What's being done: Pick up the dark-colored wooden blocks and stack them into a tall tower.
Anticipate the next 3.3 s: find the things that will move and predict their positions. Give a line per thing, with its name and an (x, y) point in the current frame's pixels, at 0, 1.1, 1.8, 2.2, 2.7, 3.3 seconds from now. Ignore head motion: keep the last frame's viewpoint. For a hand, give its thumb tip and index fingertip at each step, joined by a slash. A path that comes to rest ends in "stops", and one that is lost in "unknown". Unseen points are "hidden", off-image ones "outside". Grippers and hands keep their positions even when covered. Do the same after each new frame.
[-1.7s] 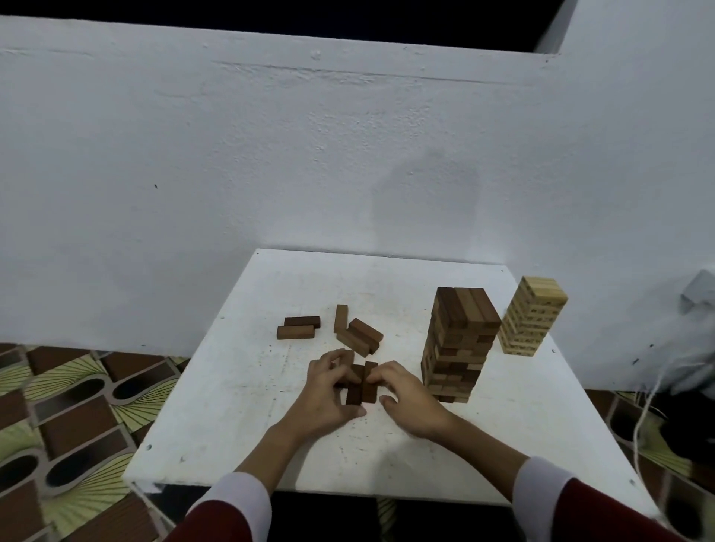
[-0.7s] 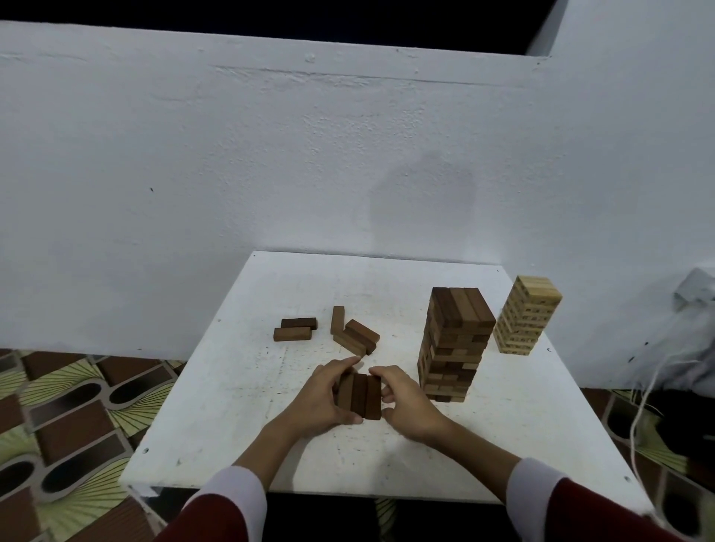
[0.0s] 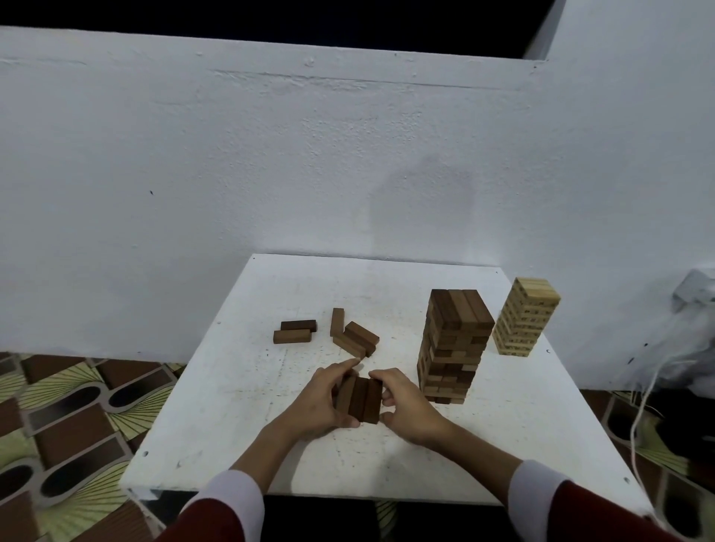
first set of three dark wooden blocks: (360, 398) (363, 396) (363, 396) (363, 396) (355, 365) (420, 281)
left hand: (361, 422)/(361, 358) (364, 423)/(355, 358) (364, 424)/(355, 359) (364, 425)/(355, 362) (358, 390)/(349, 330) (420, 307)/(411, 240)
right hand: (375, 412)/(366, 370) (378, 421)/(377, 385) (380, 421)/(379, 384) (381, 422)/(376, 387) (380, 383)/(367, 352) (427, 305)/(432, 247)

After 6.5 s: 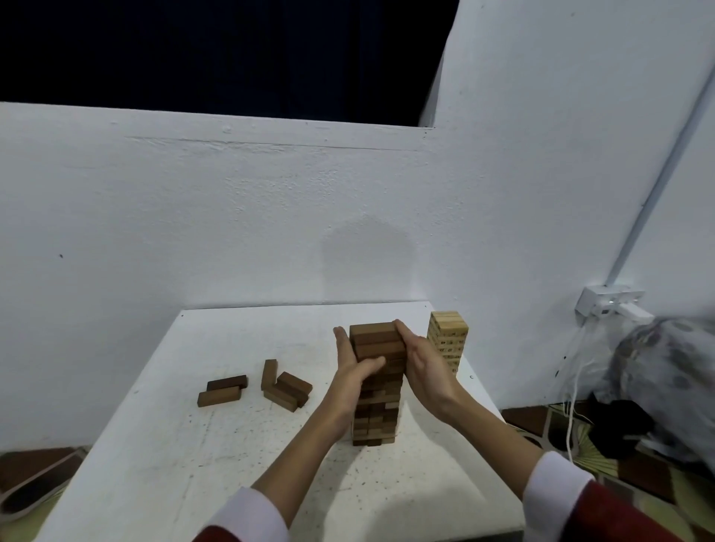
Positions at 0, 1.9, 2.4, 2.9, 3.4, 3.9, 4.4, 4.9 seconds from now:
second set of three dark wooden blocks: (288, 391) (288, 391) (288, 391) (288, 391) (287, 387) (280, 394) (293, 389) (291, 414)
right hand: (404, 332)/(387, 322) (412, 328)/(395, 323) (391, 324)/(400, 296) (285, 398)/(270, 385) (292, 432)/(284, 389) (296, 432)/(290, 394) (309, 440)/(299, 400) (306, 456)/(301, 414)

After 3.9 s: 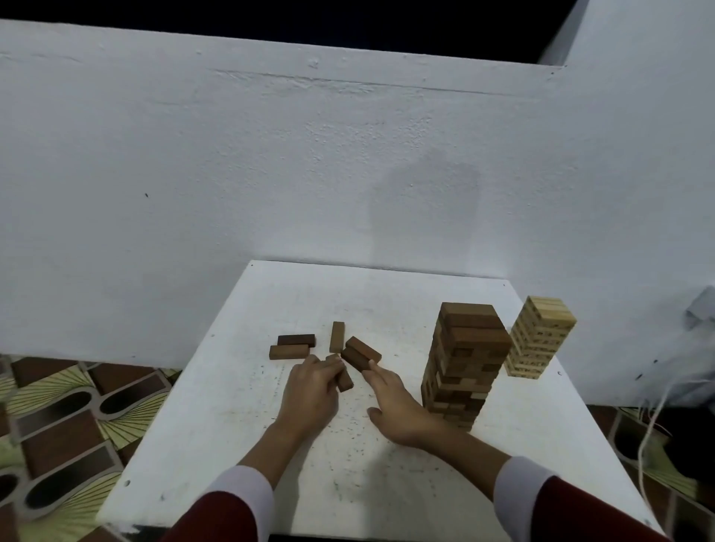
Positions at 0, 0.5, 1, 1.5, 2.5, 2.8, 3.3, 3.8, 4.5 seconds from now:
second set of three dark wooden blocks: (352, 361) (365, 357) (363, 383) (361, 404) (360, 417) (359, 421) (359, 421) (355, 387) (471, 303)
left hand: (326, 380)/(345, 379) (378, 371)/(372, 340) (367, 409)/(376, 390) (359, 434)/(360, 369) (355, 444)/(356, 373) (356, 449)/(358, 375) (356, 451)/(356, 375) (349, 420)/(351, 344) (472, 329)/(458, 238)
right hand: (367, 402)/(360, 362) (380, 413)/(371, 370) (377, 430)/(372, 385) (373, 429)/(369, 382) (361, 446)/(372, 377) (358, 447)/(365, 380) (357, 447)/(361, 381) (356, 411)/(355, 346) (478, 330)/(463, 257)

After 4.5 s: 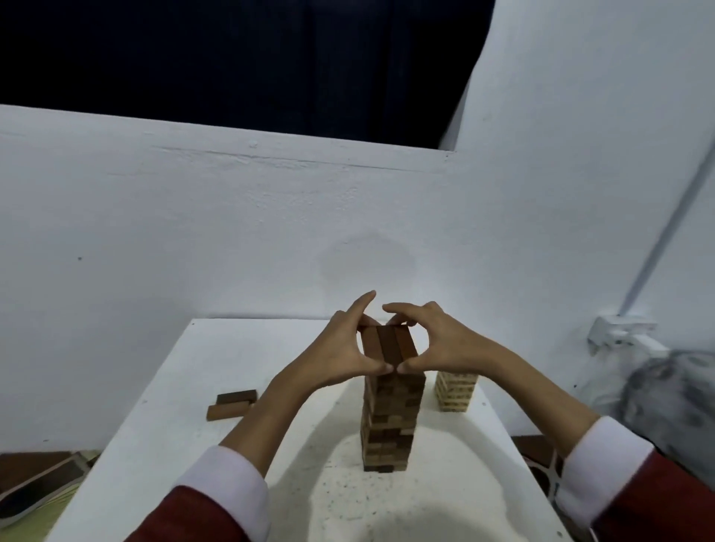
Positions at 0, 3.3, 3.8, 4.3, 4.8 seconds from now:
right hand: (394, 369)/(379, 306) (441, 337)/(406, 338) (442, 340)/(406, 338) (445, 347)/(407, 353) (439, 369)/(395, 364)

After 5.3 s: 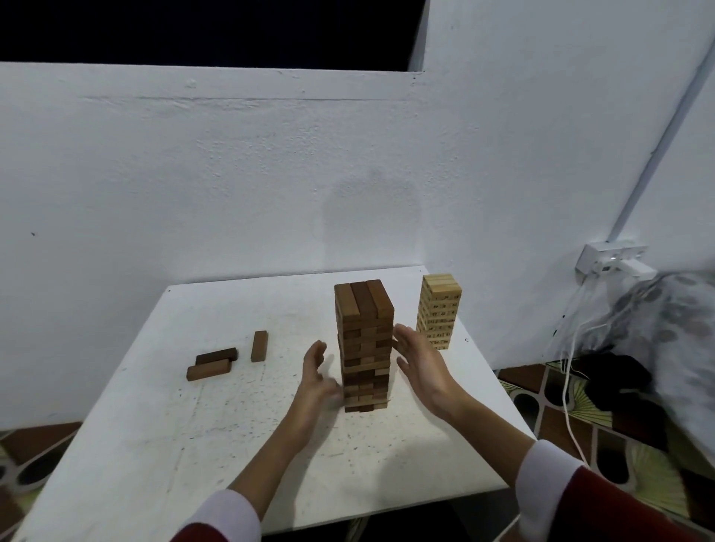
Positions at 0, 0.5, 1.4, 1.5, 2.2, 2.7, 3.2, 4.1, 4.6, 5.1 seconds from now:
left hand: (347, 379)/(330, 340) (378, 418)/(347, 344) (369, 416)/(345, 343) (369, 415)/(345, 343) (370, 406)/(345, 332) stops
right hand: (405, 326)/(392, 324) (395, 380)/(387, 357) (389, 398)/(376, 369) (388, 396)/(376, 368) (370, 403)/(372, 348) stops

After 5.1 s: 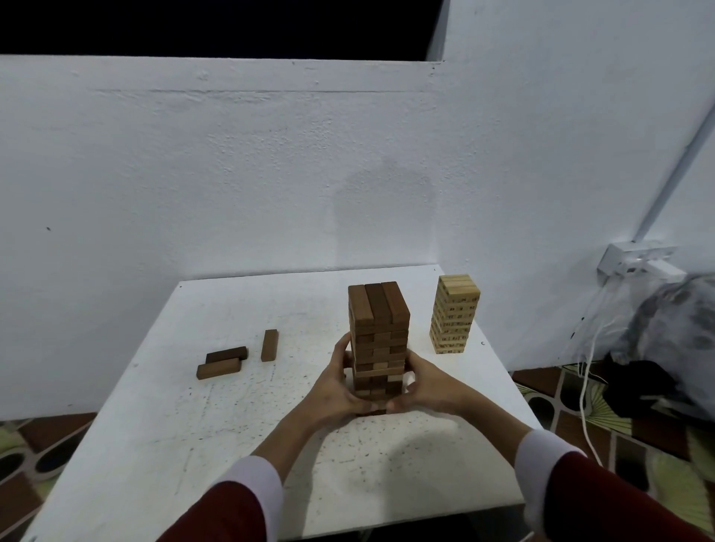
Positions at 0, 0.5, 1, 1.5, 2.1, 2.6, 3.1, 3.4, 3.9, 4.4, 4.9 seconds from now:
third set of three dark wooden blocks: (226, 358) (226, 358) (226, 358) (237, 354) (284, 392) (291, 404) (292, 409) (291, 411) (285, 417) stops
left hand: (381, 407)/(357, 334) (371, 418)/(349, 335) (265, 384)/(271, 372) (279, 374)/(264, 335) (279, 420)/(299, 389) (292, 430)/(288, 374) (294, 434)/(290, 375) (272, 414)/(282, 365) (291, 445)/(289, 388) stops
right hand: (382, 407)/(382, 353) (388, 413)/(391, 361) (330, 461)/(331, 466) (276, 409)/(274, 405) (307, 412)/(292, 381) (317, 412)/(303, 403) (309, 424)/(304, 381) (316, 418)/(304, 381) (316, 425)/(307, 378) (308, 428)/(300, 388) (314, 422)/(303, 391)

